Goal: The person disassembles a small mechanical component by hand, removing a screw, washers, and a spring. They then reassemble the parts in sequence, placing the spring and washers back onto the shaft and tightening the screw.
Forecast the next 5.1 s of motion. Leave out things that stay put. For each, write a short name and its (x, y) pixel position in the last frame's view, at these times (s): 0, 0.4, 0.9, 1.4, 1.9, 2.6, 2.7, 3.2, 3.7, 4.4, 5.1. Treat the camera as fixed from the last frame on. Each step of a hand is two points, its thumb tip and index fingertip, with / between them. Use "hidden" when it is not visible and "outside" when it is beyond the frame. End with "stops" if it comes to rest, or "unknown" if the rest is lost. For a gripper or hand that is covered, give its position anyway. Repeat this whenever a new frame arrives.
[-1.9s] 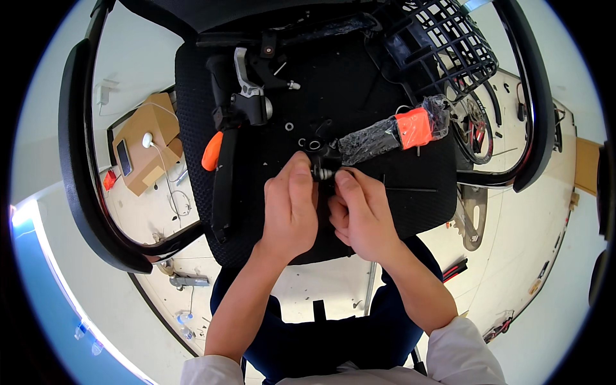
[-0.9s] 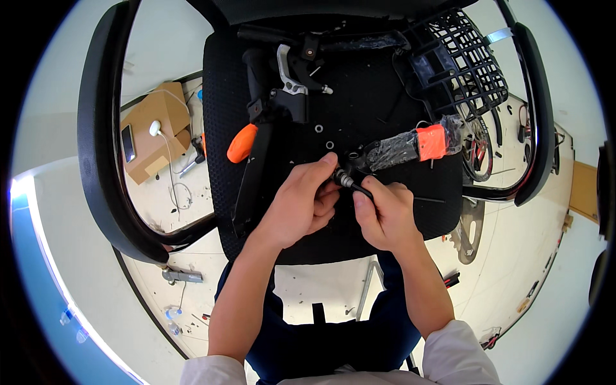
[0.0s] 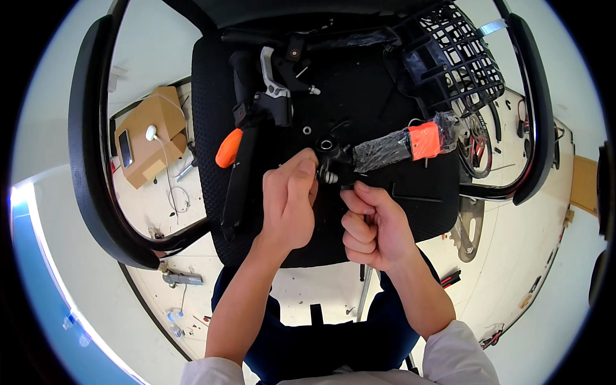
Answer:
black brake caliper assembly: (331, 162) (346, 172) (342, 169) (346, 171) (348, 171) (357, 167) (357, 165) (365, 185) (365, 170) (368, 169) (348, 155)
large black hex key: (347, 187) (373, 275) (372, 276) (380, 279) (375, 278) (380, 178) (384, 178) hidden hidden hidden hidden
left hand: (305, 158)/(310, 187) (331, 179)/(324, 194) (323, 174)/(322, 191) (339, 184)/(325, 192) (338, 176)/(336, 187) (356, 197)/(350, 178) (359, 197)/(350, 176) (369, 213)/(345, 186) (371, 199)/(346, 194) (357, 193)/(346, 196) (326, 169)/(335, 169)
right hand: (359, 180)/(374, 213) (364, 181)/(378, 213) (365, 182)/(380, 215) (364, 186)/(380, 214) (370, 184)/(382, 216) (393, 169)/(400, 204) (395, 169)/(402, 204) (409, 179)/(410, 208) (408, 173)/(399, 205) (405, 184)/(387, 192) (361, 170)/(360, 182)

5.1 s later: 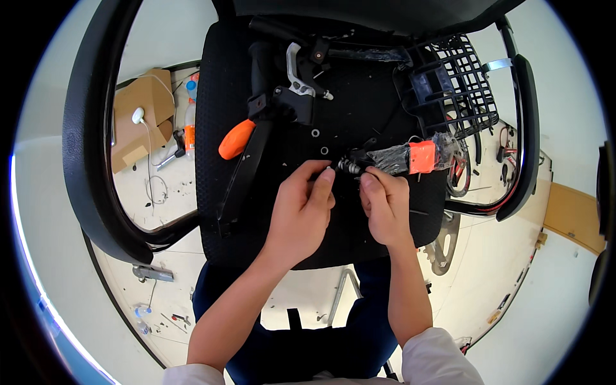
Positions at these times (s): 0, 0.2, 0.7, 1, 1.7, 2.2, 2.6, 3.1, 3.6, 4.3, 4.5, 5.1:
black brake caliper assembly: (353, 163) (340, 152) (357, 164) (357, 164) (355, 163) (351, 164) (352, 165) (349, 161) (352, 163) (356, 163) (353, 164) (344, 170)
large black hex key: hidden hidden (369, 256) (368, 255) (364, 254) (365, 182) (370, 187) (367, 253) (359, 251) (369, 256) (359, 255) (361, 242)
left hand: (332, 174)/(337, 175) (320, 163)/(326, 165) (341, 174)/(343, 162) (345, 178)/(344, 163) (344, 179)/(342, 164) (326, 172)/(329, 183) (321, 166)/(329, 171) (334, 167)/(339, 164) (337, 170)/(343, 164) (344, 179)/(342, 170) (342, 178)/(341, 170) (330, 183)/(329, 181)
right hand: (362, 179)/(359, 191) (381, 173)/(379, 187) (388, 175)/(394, 207) (384, 172)/(391, 203) (378, 168)/(385, 198) (354, 182)/(362, 189) (364, 186)/(370, 195) (381, 173)/(389, 206) (382, 169)/(386, 203) (383, 168)/(390, 201) (379, 169)/(384, 202) (369, 172)/(372, 207)

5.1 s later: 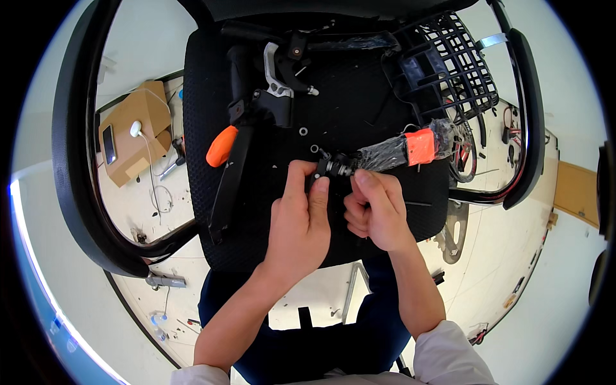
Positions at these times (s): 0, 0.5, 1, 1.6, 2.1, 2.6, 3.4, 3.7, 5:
black brake caliper assembly: (336, 167) (337, 168) (336, 166) (341, 159) (343, 160) (347, 159) (345, 158) (340, 169) (347, 159)
large black hex key: (359, 241) (360, 214) (360, 188) (359, 259) (363, 261) (381, 264) (369, 207) (364, 188) (357, 253)
left hand: (323, 182)/(322, 179) (320, 181)/(325, 184) (306, 170)/(313, 173) (325, 167)/(331, 166) (328, 170)/(332, 163) (335, 181)/(336, 153) (331, 173)/(335, 167) (318, 176)/(331, 190) (331, 167)/(342, 169)
right hand: (362, 167)/(369, 203) (346, 184)/(352, 203) (349, 191)/(361, 201) (372, 165)/(383, 200) (379, 164)/(387, 198) (378, 167)/(392, 197) (370, 162)/(369, 200) (350, 187)/(357, 190) (378, 166)/(385, 202)

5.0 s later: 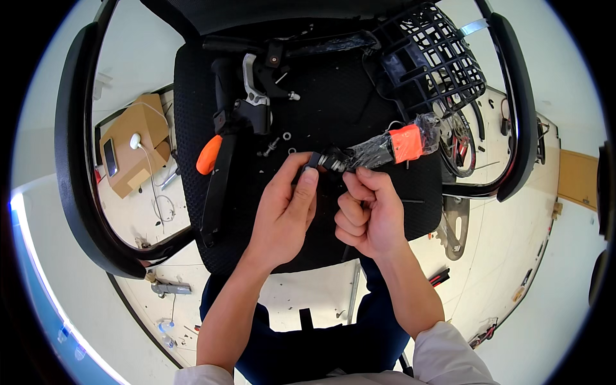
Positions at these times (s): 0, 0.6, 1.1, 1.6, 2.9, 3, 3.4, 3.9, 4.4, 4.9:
black brake caliper assembly: (329, 160) (324, 161) (321, 161) (321, 163) (326, 166) (314, 167) (319, 161) (327, 164) stops
large black hex key: (345, 253) (345, 255) (347, 254) (349, 254) (346, 195) (345, 206) (339, 251) (340, 252) (341, 254) (347, 229)
left hand: (313, 169)/(326, 170) (312, 178)/(315, 169) (308, 177)/(320, 175) (309, 180)/(312, 172) (300, 175)/(315, 184) (285, 172)/(302, 183) (300, 163)/(315, 169) (311, 170)/(326, 176) (315, 178)/(318, 170) (311, 173)/(322, 178)
right hand: (361, 165)/(371, 201) (352, 163)/(365, 198) (344, 161)/(357, 197) (347, 162)/(365, 195) (335, 189)/(353, 197) (364, 178)/(379, 191) (353, 166)/(366, 204) (358, 164)/(369, 200) (353, 161)/(364, 197) (339, 167)/(346, 199)

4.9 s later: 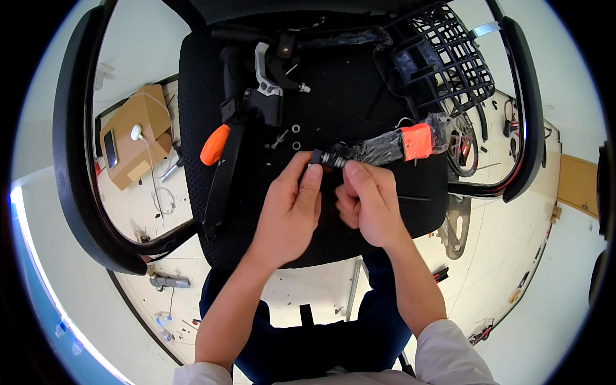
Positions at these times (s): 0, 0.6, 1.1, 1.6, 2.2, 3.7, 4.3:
black brake caliper assembly: (333, 158) (338, 163) (333, 160) (331, 176) (349, 146) (360, 165) (334, 167)
large black hex key: (354, 225) (362, 194) (363, 196) (364, 198) (389, 165) (398, 155) (376, 160)
left hand: (319, 168)/(329, 174) (313, 173)/(328, 178) (324, 176)/(320, 158) (342, 197)/(334, 171) (329, 174)/(318, 166) (343, 181)/(325, 154) (322, 192)/(311, 143)
right hand: (347, 163)/(353, 195) (346, 185)/(365, 199) (359, 152)/(358, 177) (359, 163)/(350, 188) (352, 172)/(354, 166) (379, 147)/(376, 153) (347, 163)/(353, 161)

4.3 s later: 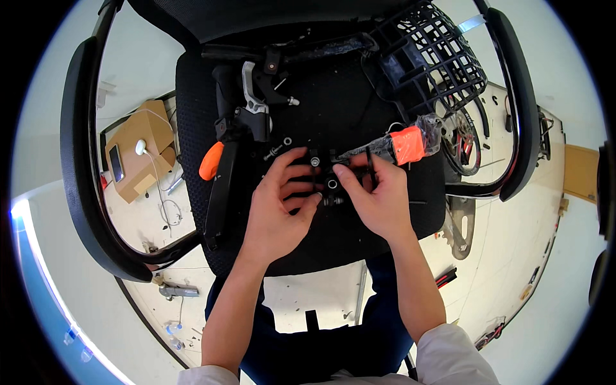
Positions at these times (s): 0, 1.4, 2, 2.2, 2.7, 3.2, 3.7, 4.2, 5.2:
black brake caliper assembly: (327, 176) (293, 225) (290, 231) (290, 231) (290, 231) (290, 231) (298, 217) stops
large black hex key: (371, 167) (326, 146) stops
silver bolt: (273, 151) (273, 151) (273, 151) (278, 153) (289, 155) (323, 145) (315, 184) (309, 191) (299, 192)
left hand: (317, 201)/(305, 153) (298, 241)/(276, 202) (282, 165)/(273, 154) (284, 160)/(280, 150) (293, 164)/(287, 151) (293, 211)/(298, 190) (296, 205)/(302, 192) (297, 200)/(302, 186) (292, 199)/(295, 184)
right hand: (341, 171)/(347, 169) (320, 246)/(321, 233) (318, 176)/(320, 168) (313, 169)/(317, 162) (301, 158)/(295, 144) (326, 151)/(322, 144) (327, 185)/(323, 173) (321, 193)/(318, 182) (306, 191)/(308, 184)

